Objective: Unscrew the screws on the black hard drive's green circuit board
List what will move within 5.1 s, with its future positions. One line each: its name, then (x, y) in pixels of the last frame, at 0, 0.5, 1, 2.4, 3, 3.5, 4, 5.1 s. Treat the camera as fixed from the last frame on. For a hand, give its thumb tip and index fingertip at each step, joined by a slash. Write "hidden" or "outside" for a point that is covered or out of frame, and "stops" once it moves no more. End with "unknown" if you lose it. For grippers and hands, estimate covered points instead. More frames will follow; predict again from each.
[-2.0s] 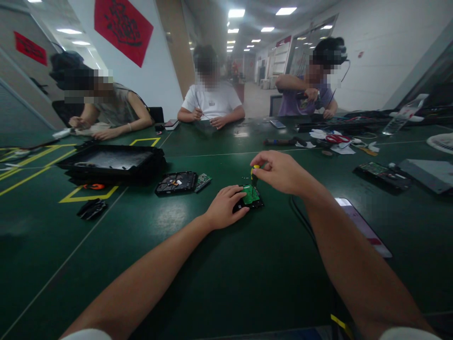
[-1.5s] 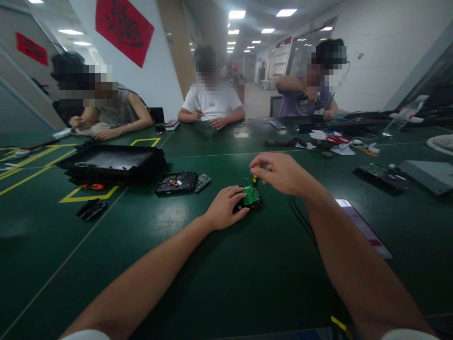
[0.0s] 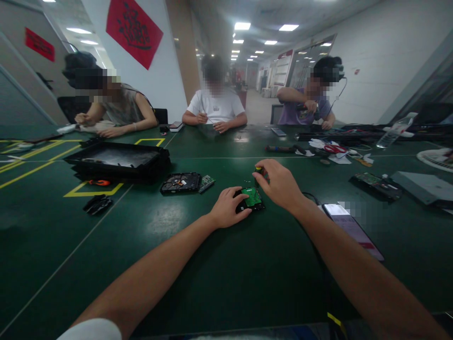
small yellow and black screwdriver: (257, 179) (251, 177) (255, 183) (257, 181) (257, 184) (255, 182) (245, 179) (250, 183)
left hand: (249, 211)/(249, 196) (250, 211)/(250, 195) (249, 211)/(249, 195) (250, 211)/(249, 196) (250, 211)/(250, 196) (247, 215)/(247, 196) (241, 216)/(244, 192) (256, 178)/(257, 176)
right hand: (256, 173)/(255, 168) (249, 179)/(245, 175) (252, 170)/(254, 173) (259, 169)/(258, 167) (255, 171)/(257, 171) (254, 171)/(255, 170) (247, 182)/(242, 170) (248, 218)/(250, 189)

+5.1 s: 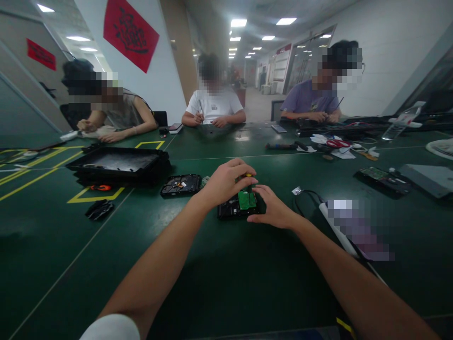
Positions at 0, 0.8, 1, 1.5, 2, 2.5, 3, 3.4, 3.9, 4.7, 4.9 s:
left hand: (255, 178)/(256, 176) (253, 177)/(261, 167) (257, 180)/(257, 173) (250, 173)/(259, 167) (256, 178)/(264, 168) (255, 178)/(264, 170) (254, 176)/(263, 168) (257, 176)/(262, 169) (258, 181)/(259, 175) stops
right hand: (249, 219)/(251, 190) (250, 217)/(249, 195) (249, 217)/(247, 194) (250, 217)/(247, 196) (250, 217)/(248, 195) (250, 199)/(252, 198) (249, 200)/(251, 201) (249, 200)/(250, 203) (251, 216)/(250, 195) stops

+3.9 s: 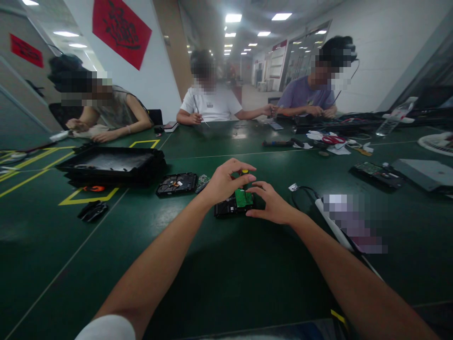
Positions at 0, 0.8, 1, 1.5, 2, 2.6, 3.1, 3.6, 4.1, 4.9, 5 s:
left hand: (254, 177)/(255, 171) (250, 169)/(254, 167) (253, 172)/(256, 169) (251, 169)/(256, 168) (255, 175)/(248, 171) (255, 174)/(244, 169) (253, 169)/(250, 170) (252, 169)/(253, 169) (250, 167)/(254, 173) (255, 172)/(245, 170) (254, 172)/(247, 168)

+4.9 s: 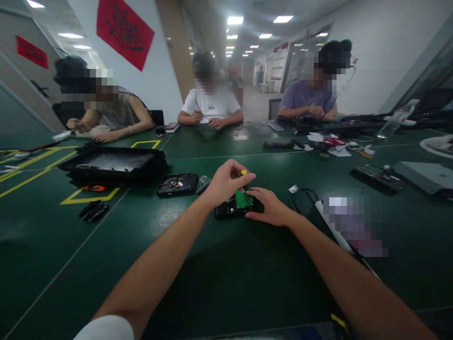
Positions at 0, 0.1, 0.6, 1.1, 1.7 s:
left hand: (254, 174)/(244, 171) (254, 174)/(247, 170) (252, 172)/(253, 169) (248, 168)/(255, 165) (252, 171)/(254, 171)

